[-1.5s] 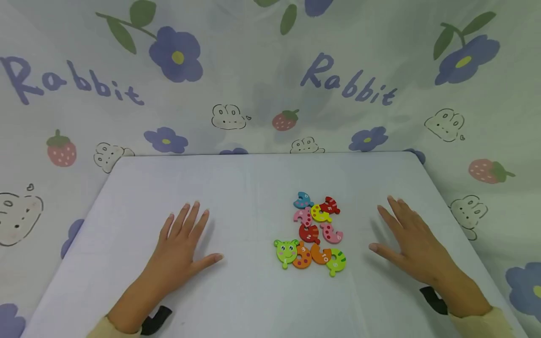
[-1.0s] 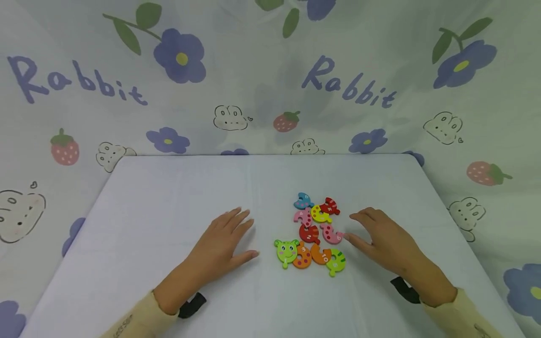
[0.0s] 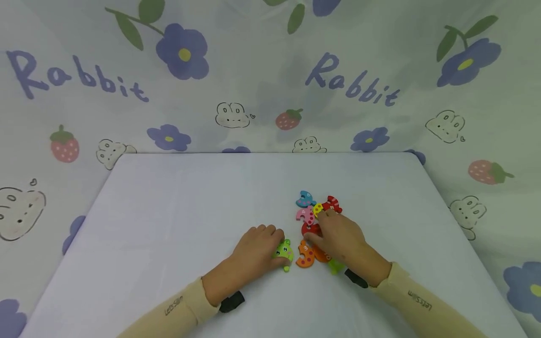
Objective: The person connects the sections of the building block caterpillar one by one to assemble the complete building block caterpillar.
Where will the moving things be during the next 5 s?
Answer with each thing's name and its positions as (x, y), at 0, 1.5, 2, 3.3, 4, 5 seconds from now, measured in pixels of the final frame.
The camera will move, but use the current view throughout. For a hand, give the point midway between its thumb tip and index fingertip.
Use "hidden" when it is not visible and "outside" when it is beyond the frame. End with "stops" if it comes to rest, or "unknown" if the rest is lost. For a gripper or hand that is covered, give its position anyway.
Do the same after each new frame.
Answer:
green caterpillar head block: (284, 252) (247, 242) stops
red number 2 block: (309, 230) (308, 233) (307, 231) (273, 244) (262, 249) (262, 250)
left hand: (281, 256) (230, 240) (231, 247) stops
right hand: (309, 239) (307, 239) (305, 241) (265, 249) (255, 253) (257, 255)

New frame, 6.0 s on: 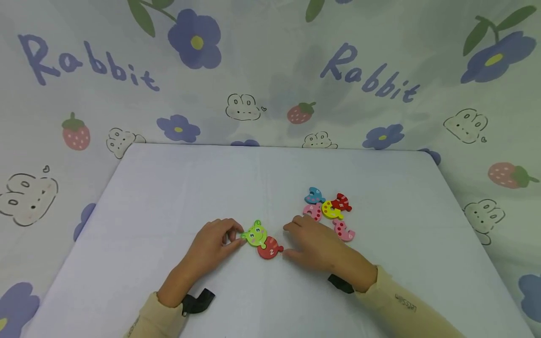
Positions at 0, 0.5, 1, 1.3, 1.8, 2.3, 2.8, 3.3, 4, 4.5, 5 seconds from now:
orange dotted number 3 block: (313, 254) (313, 254) (313, 254) (313, 254) (313, 254) (312, 252) (301, 248) (288, 248) (280, 250) stops
right hand: (280, 247) (304, 226) (316, 223) (311, 245) (307, 260) (305, 258) (294, 253) (280, 253) (273, 255) stops

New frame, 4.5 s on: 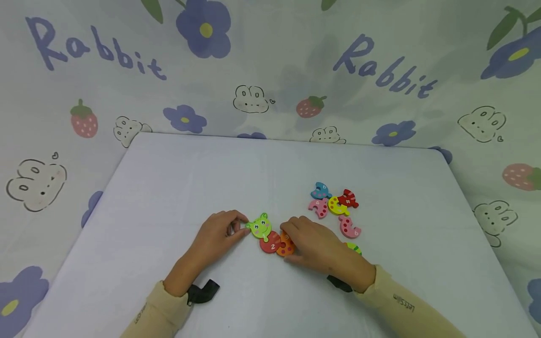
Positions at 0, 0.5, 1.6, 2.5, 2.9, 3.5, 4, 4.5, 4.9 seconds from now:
pink dotted number 4 block: (319, 208) (319, 208) (319, 208) (319, 208) (316, 208) (320, 216) (320, 218) (320, 219) (314, 221)
right hand: (278, 250) (279, 251) (291, 247) (312, 222) (311, 216) (314, 223) (314, 224) (314, 226) (307, 226)

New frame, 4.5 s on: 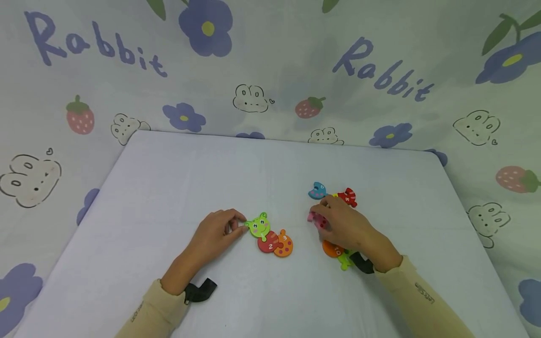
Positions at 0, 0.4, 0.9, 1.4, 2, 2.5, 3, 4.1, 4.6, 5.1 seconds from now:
pink dotted number 4 block: (318, 219) (312, 220) (300, 222) (291, 224) (286, 231) (283, 235) stops
right hand: (312, 226) (305, 226) (293, 227) (282, 228) (278, 237) (276, 240) (274, 246) (304, 236) (323, 242) (330, 252)

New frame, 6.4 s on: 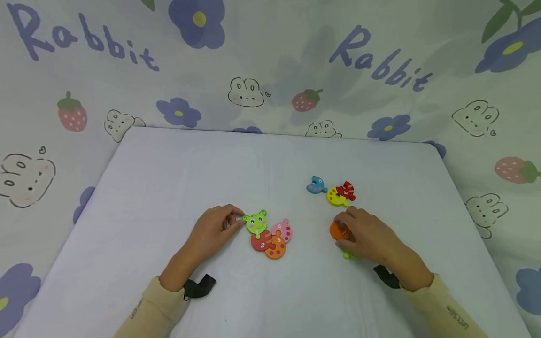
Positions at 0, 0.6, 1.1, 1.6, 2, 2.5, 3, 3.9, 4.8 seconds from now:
green striped block: (350, 253) (350, 253) (353, 247) (350, 247) (336, 252) (316, 235) (289, 217) stops
pink dotted number 6 block: hidden hidden (367, 231) hidden hidden hidden hidden (376, 265) (376, 265)
right hand: (334, 237) (328, 218) (350, 237) (349, 257) (332, 261) (313, 241) (283, 223) (284, 224) (329, 221)

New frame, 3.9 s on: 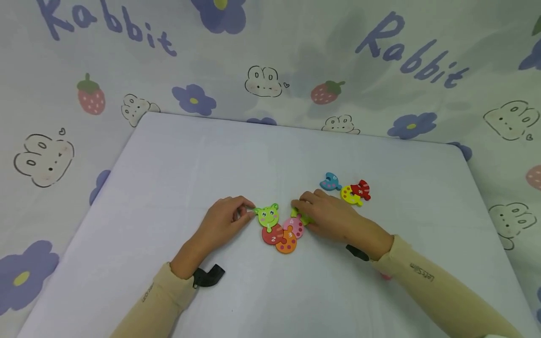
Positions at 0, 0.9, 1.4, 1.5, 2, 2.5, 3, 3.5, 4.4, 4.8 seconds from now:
pink dotted number 6 block: (386, 275) (386, 275) (386, 275) (386, 275) (395, 268) (383, 271) (374, 266) (364, 261) (326, 224) (319, 220)
right hand: (296, 220) (343, 220) (368, 235) (371, 242) (378, 266) (368, 264) (356, 267) (352, 264) (315, 228) (307, 224)

